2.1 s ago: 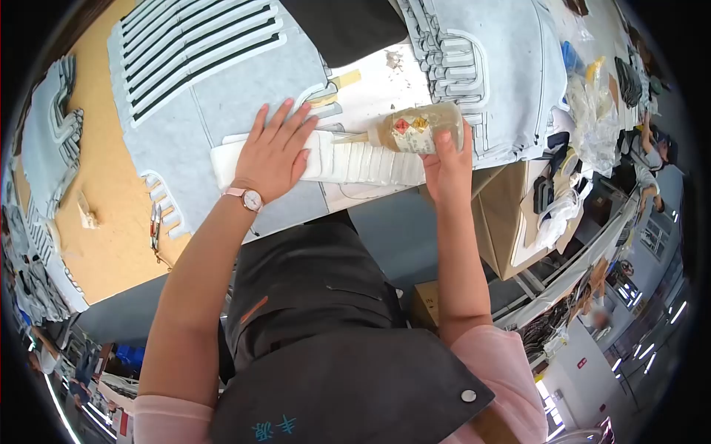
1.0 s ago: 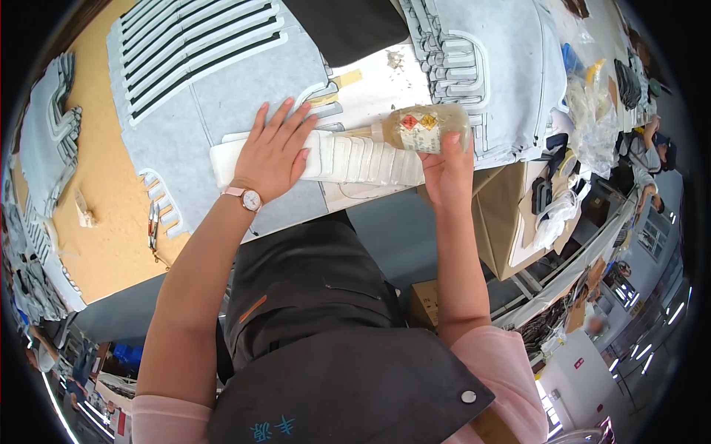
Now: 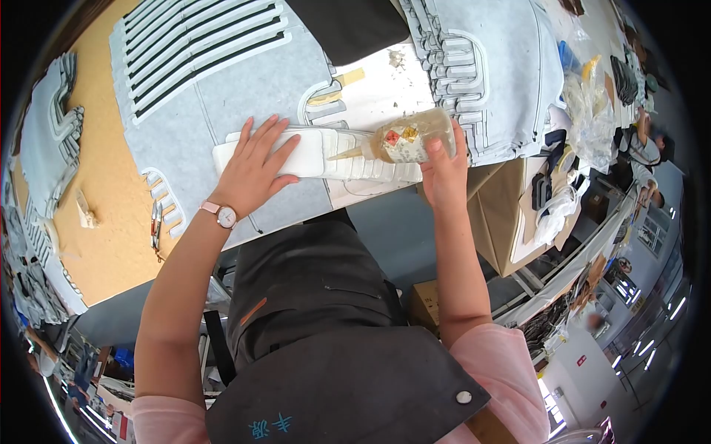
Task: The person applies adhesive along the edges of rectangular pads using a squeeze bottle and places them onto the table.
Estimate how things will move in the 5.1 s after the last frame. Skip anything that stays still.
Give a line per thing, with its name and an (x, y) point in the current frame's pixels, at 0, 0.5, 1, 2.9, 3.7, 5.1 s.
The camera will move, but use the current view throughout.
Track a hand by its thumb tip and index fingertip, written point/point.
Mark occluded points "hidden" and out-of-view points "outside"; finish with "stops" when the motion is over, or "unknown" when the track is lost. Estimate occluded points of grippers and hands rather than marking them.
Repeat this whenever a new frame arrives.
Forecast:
glue squeeze bottle: (411, 138) (408, 149) (424, 152) (403, 136) (410, 127) (390, 155)
right hand: (434, 138)/(440, 115) (428, 151)/(434, 126) (459, 147)/(437, 125) (427, 135)/(426, 116) (441, 127)/(436, 106) (419, 150)/(416, 127)

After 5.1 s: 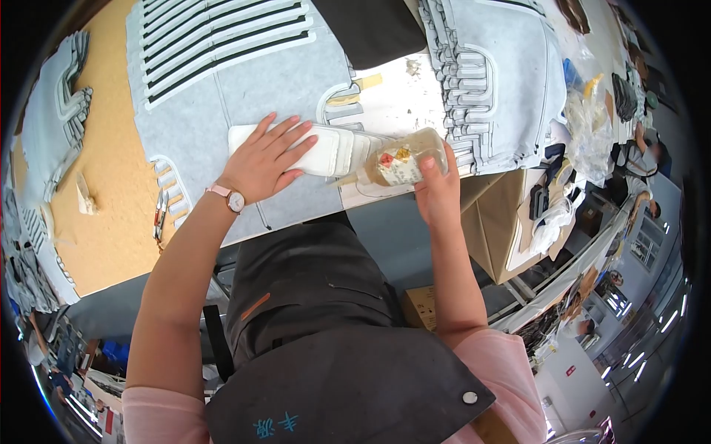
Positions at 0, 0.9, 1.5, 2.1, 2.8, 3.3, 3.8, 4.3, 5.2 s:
glue squeeze bottle: (405, 159) (534, 280) (519, 313) (541, 389) (542, 433) (544, 392) (552, 385) outside outside
white rectangular pad: (283, 150) (294, 155) (270, 148) outside hidden (216, 149) (198, 186) hidden hidden
white rectangular pad: hidden hidden hidden hidden hidden (153, 366) (185, 170) hidden hidden
left hand: (295, 171)/(315, 137) (267, 177)/(271, 136) (244, 174)/(232, 142) outside unknown
right hand: (435, 155)/(431, 134) (549, 293)/(543, 272) (531, 330)/(528, 306) (544, 411)/(556, 380) outside/(566, 423) (554, 410)/(565, 385) (564, 403)/(573, 377) outside outside

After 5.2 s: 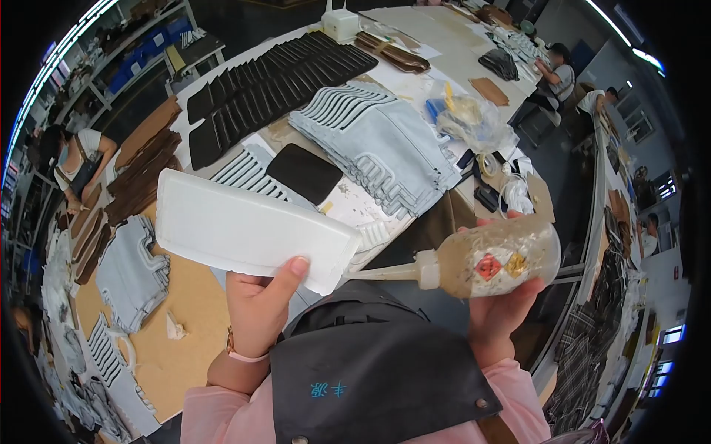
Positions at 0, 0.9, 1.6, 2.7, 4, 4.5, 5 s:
glue squeeze bottle: (494, 258) (461, 262) (483, 253) (488, 253) (545, 240) (527, 228) (514, 223)
white rectangular pad: (256, 231) (256, 225) (255, 223) (258, 227) (397, 163) (399, 173) (399, 173)
left hand: (301, 261)/(295, 238) (302, 256)/(297, 234) (304, 250)/(302, 236) (307, 256)/(304, 238) (404, 183)/(401, 181) (309, 248)/(302, 230) (278, 267)/(253, 257)
right hand: (546, 290)/(519, 211) (517, 275)/(488, 217) (527, 278)/(498, 216) (534, 287)/(514, 208) (567, 244)/(551, 229) (548, 228)/(532, 216) unknown

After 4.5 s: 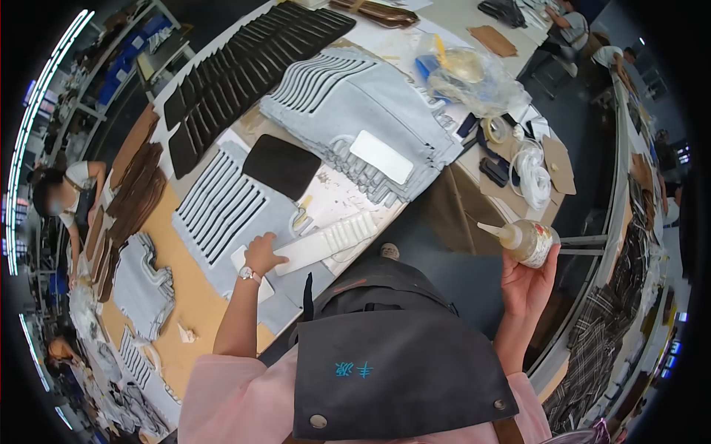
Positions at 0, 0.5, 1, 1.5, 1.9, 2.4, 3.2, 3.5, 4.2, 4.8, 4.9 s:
glue squeeze bottle: (530, 243) (511, 243) (487, 243) (524, 317) (518, 344) (517, 345) (523, 312) (517, 313) (469, 328) (513, 321) (508, 321)
white rectangular pad: (251, 274) (241, 277) (234, 283) (161, 352) (174, 400) (193, 423) (195, 371) (190, 368) (198, 351) (204, 339) (206, 334)
left hand: (288, 254)/(279, 234) (262, 273)/(237, 266) (232, 272)/(233, 269) (262, 259)/(259, 228) (266, 270)/(276, 236) (291, 299)/(290, 241) (268, 284)/(265, 227) (263, 284)/(259, 227) unknown

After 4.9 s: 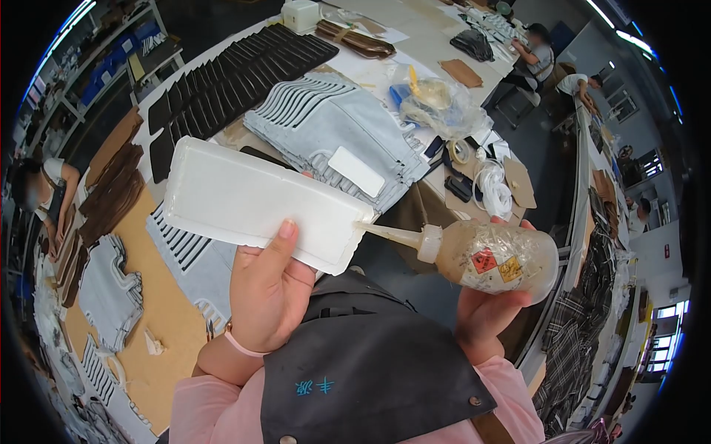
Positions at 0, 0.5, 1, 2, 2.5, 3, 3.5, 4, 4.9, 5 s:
glue squeeze bottle: (494, 259) (463, 273) (502, 248) (540, 243) (523, 227) (484, 215) (465, 227) (471, 239) (498, 278) (495, 277)
white rectangular pad: (267, 206) (274, 198) (302, 188) (380, 145) stops
white rectangular pad: (278, 262) (278, 262) (278, 262) (278, 262) (278, 262) (278, 262) (275, 263) (266, 256) (260, 211) (260, 213)
left hand: (290, 220)/(286, 176) (296, 214)/(290, 173) (318, 202)/(315, 168) (380, 154)/(377, 155) (356, 172)/(353, 169) (280, 273)/(272, 247) (276, 278)/(266, 255) (258, 265)/(251, 254) (270, 233)/(274, 194) (268, 234)/(273, 196)
right hand: (530, 303)/(525, 222) (504, 307)/(493, 225) (534, 294)/(531, 215) (562, 249)/(545, 232) (548, 230)/(529, 215) (516, 211)/(491, 197) (503, 223)/(473, 208) (506, 234)/(478, 217) (524, 347)/(537, 231) (524, 343)/(534, 230)

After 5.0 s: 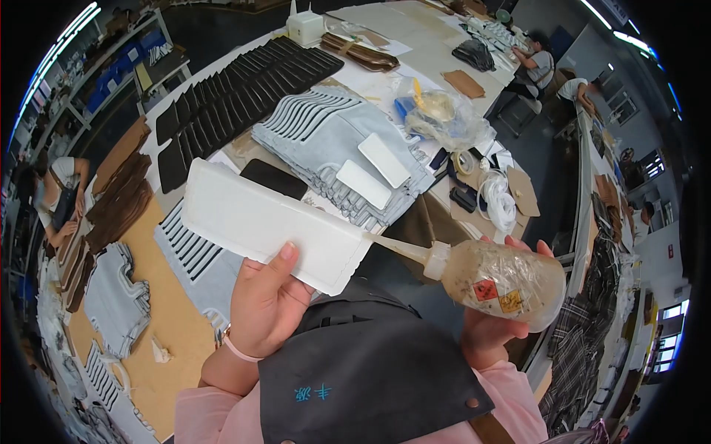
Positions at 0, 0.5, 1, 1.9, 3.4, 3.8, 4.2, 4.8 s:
glue squeeze bottle: (500, 283) (506, 264) (495, 284) (504, 264) (501, 249) (498, 242) (478, 232) (466, 239)
white rectangular pad: (276, 225) (272, 229) (273, 229) (271, 228) (329, 200) (341, 208) stops
left hand: (288, 245)/(291, 209) (286, 244)/(287, 206) (285, 240)/(294, 208) (291, 243)/(300, 213) (334, 206)/(334, 209) (333, 220)/(324, 230) (294, 278)/(287, 256) (288, 284)/(280, 264)
right hand: (528, 342)/(536, 238) (544, 311)/(530, 227) (532, 328)/(531, 236) (546, 301)/(520, 224) (530, 249)/(507, 233) (527, 239)/(504, 226) (510, 227)/(483, 215) (501, 233)/(473, 220)

